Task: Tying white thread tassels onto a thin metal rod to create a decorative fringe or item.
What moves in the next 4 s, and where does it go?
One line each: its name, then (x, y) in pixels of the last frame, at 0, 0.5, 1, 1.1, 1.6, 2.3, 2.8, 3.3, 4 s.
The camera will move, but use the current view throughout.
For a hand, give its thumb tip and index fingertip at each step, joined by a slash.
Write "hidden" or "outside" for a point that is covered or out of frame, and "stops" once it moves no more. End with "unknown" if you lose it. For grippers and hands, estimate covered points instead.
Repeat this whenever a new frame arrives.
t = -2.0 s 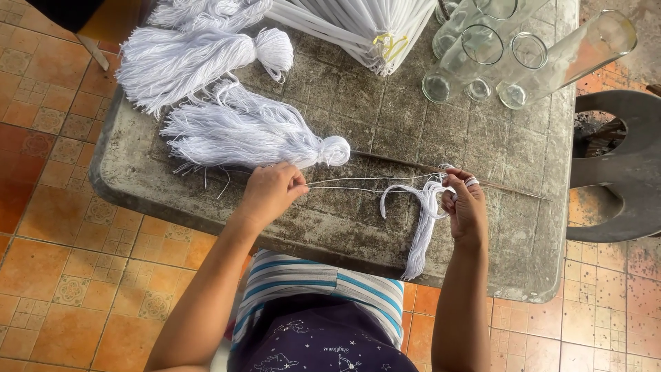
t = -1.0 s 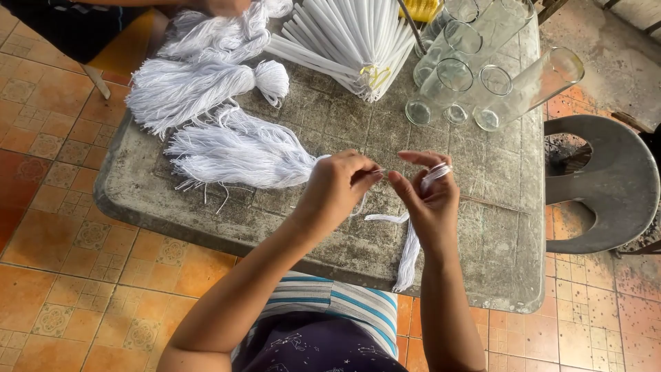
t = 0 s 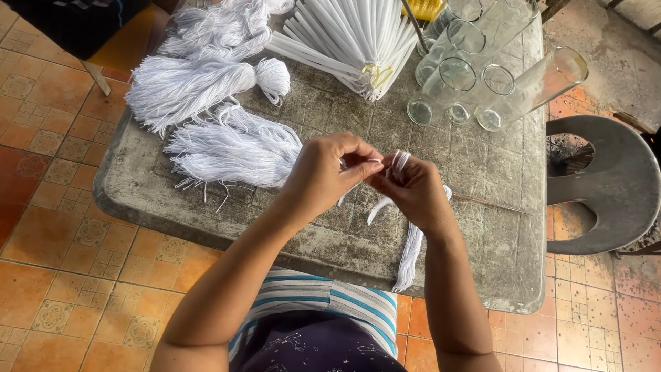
small bunch of knotted white threads: (396, 176) (413, 208) (413, 218) (413, 218) (414, 219) (413, 218) (423, 201) (446, 170) (428, 170)
white thread strand: (362, 174) (374, 185) (351, 196) (354, 196) (358, 203) (358, 200) (356, 183) (359, 176) (377, 174)
left hand: (377, 163)/(379, 156) (325, 199)/(324, 210) (275, 198)/(275, 195) (284, 202)/(281, 198) (292, 221)/(284, 223) (295, 202)/(290, 197) (278, 202)/(270, 203) (287, 203)/(280, 204) (394, 153)/(391, 151)
right hand: (363, 181)/(368, 173) (430, 175)/(426, 178) (426, 188)/(424, 191) (427, 188)/(425, 191) (437, 190)/(434, 192) (430, 187)/(429, 190) (444, 167)/(442, 171) (434, 142)/(448, 147) (384, 172)/(401, 149)

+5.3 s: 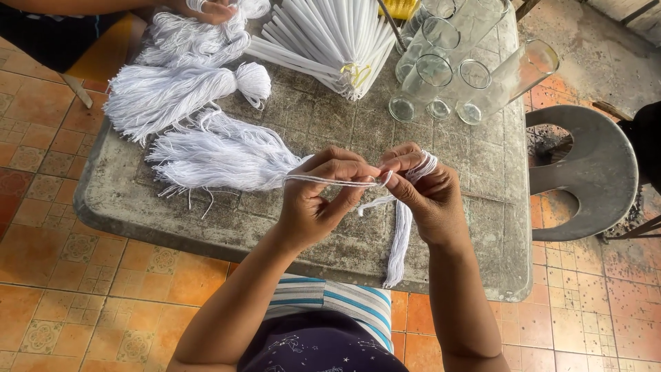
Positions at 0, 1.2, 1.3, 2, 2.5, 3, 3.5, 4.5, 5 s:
small bunch of knotted white threads: (415, 176) (391, 176) (393, 175) (379, 184) (383, 187) (381, 187) (370, 188) (344, 205) (348, 195)
white thread strand: (341, 182) (369, 170) (371, 168) (356, 170) (353, 170) (354, 172) (358, 188) (348, 200) (353, 200)
left hand: (368, 179)/(373, 171) (360, 168)/(362, 167) (365, 171)/(368, 168) (345, 165)/(351, 172) (343, 160)/(348, 166) (346, 161)/(348, 167) (350, 181)/(355, 194) (355, 180)/(350, 184) (334, 176)/(348, 167)
right hand: (383, 177)/(383, 174) (371, 176)/(374, 175) (371, 173)/(374, 174) (369, 165)/(364, 175) (361, 177)/(360, 176) (367, 171)/(357, 174) (367, 181)/(366, 190) (352, 192)/(348, 208) (364, 170)/(352, 180)

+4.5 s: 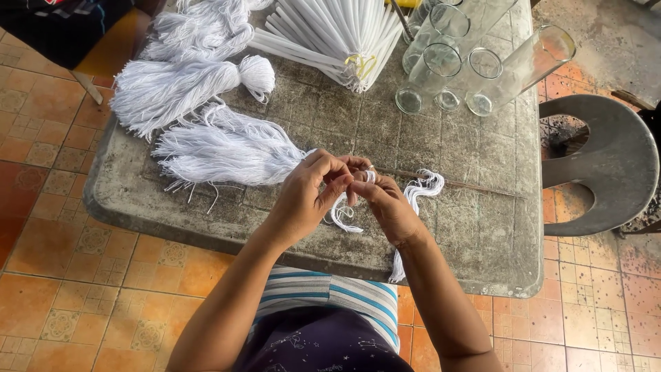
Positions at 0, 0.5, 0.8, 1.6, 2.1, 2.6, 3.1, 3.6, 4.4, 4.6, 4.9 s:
small bunch of knotted white threads: (346, 202) (349, 192) (356, 192) (350, 190) (350, 181) (422, 190) (418, 189) (431, 209) (431, 208) (431, 208) (436, 202)
white thread strand: (349, 196) (354, 197) (354, 171) hidden hidden hidden hidden hidden hidden hidden hidden
white thread strand: hidden hidden hidden hidden hidden (370, 165) (400, 182) (357, 192) (354, 192) (354, 193) (355, 187)
left hand: (356, 176)/(351, 180) (334, 172)/(349, 162) (349, 187)/(353, 188) (298, 180)/(304, 163) (304, 177)/(305, 162) (305, 171)/(311, 161) (376, 200)/(392, 203) (281, 197)/(279, 193) (290, 199)/(284, 199) (290, 200)/(285, 199) (284, 204)/(278, 206)
right hand: (353, 188)/(350, 204) (365, 166)/(352, 177) (361, 163)/(330, 160) (331, 168)/(334, 167) (312, 172)/(317, 171) (453, 171)/(453, 173) (392, 170)/(395, 164) (422, 174)/(424, 172) (421, 172)/(424, 170) (419, 171)/(421, 169) (427, 166)/(430, 164)

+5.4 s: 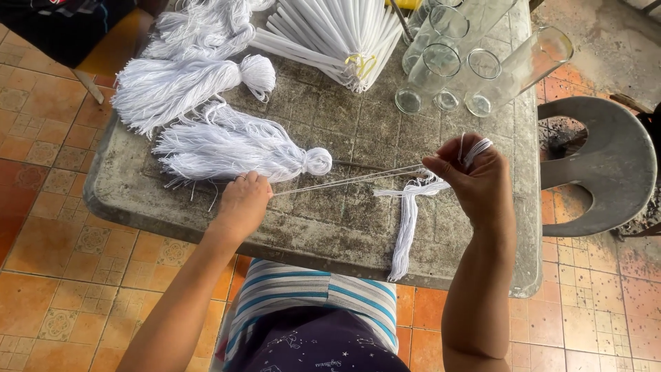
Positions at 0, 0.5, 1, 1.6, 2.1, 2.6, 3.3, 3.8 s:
small bunch of knotted white threads: (442, 182) (417, 181) (400, 187) (385, 183) (386, 189) (386, 169) (368, 188) (372, 200)
white thread strand: (349, 181) (385, 165) (355, 197) (330, 187) (316, 202) (352, 170) (360, 165) (359, 169)
left hand: (270, 197)/(263, 199) (390, 180)/(385, 155) (364, 162)/(367, 157) (358, 182)/(358, 177) (357, 174)/(355, 164) (373, 217)/(372, 213) (350, 168)/(353, 164) (351, 165)/(351, 166)
right hand: (423, 160)/(438, 155) (383, 163)/(402, 158) (369, 173)/(373, 167) (355, 182)/(358, 177) (358, 176)/(362, 170) (366, 154)/(367, 153) (365, 167)/(364, 168) (370, 162)/(366, 167)

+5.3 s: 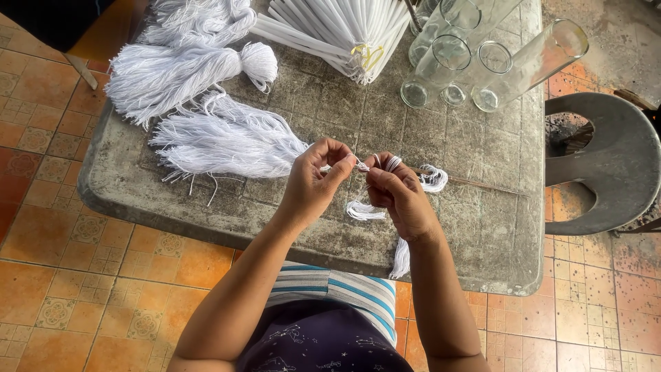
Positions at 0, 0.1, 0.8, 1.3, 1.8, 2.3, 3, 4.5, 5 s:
small bunch of knotted white threads: (377, 202) (378, 201) (381, 197) (359, 188) (364, 192) (350, 200) (361, 189) stops
white thread strand: (360, 164) (362, 164) (360, 158) (352, 187) (359, 178) (350, 186) hidden hidden hidden
left hand: (353, 160)/(351, 163) (354, 159)/(351, 161) (351, 153)/(351, 156) (359, 167)/(357, 171) (352, 177)/(352, 183) (355, 163)/(354, 163) (317, 216)/(316, 240) (317, 157)/(312, 156) (311, 157)/(314, 151)
right hand: (372, 170)/(366, 169) (370, 171)/(366, 170) (370, 165)/(369, 166) (361, 172)/(355, 166) (374, 180)/(371, 181) (366, 167)/(357, 181) (400, 149)/(380, 146) (327, 161)/(331, 159) (327, 161)/(333, 159)

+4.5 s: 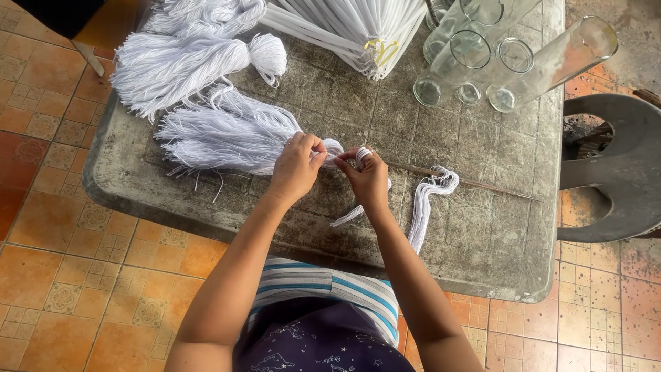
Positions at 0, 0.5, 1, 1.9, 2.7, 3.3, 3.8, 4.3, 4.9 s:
small bunch of knotted white threads: (374, 191) (369, 191) (371, 191) (478, 216) (446, 212) (449, 211) (455, 208) (441, 211) (367, 194)
white thread strand: hidden hidden hidden hidden (364, 195) (371, 193) (373, 177) (362, 180) (354, 199)
left hand: (326, 156)/(321, 155) (320, 155)/(323, 150) (328, 162)/(335, 155) (339, 160)/(345, 143) (298, 194)/(299, 189) (308, 188)/(301, 187) (302, 185)/(294, 186) (301, 185)/(293, 184) (333, 197)/(331, 200)
right hand: (336, 161)/(340, 158) (336, 160)/(342, 159) (342, 156)/(345, 154) (425, 232)/(438, 228) (422, 178)/(434, 176) (439, 168)/(446, 168) (453, 164)/(458, 165) (423, 168)/(428, 169) (342, 205)/(342, 194)

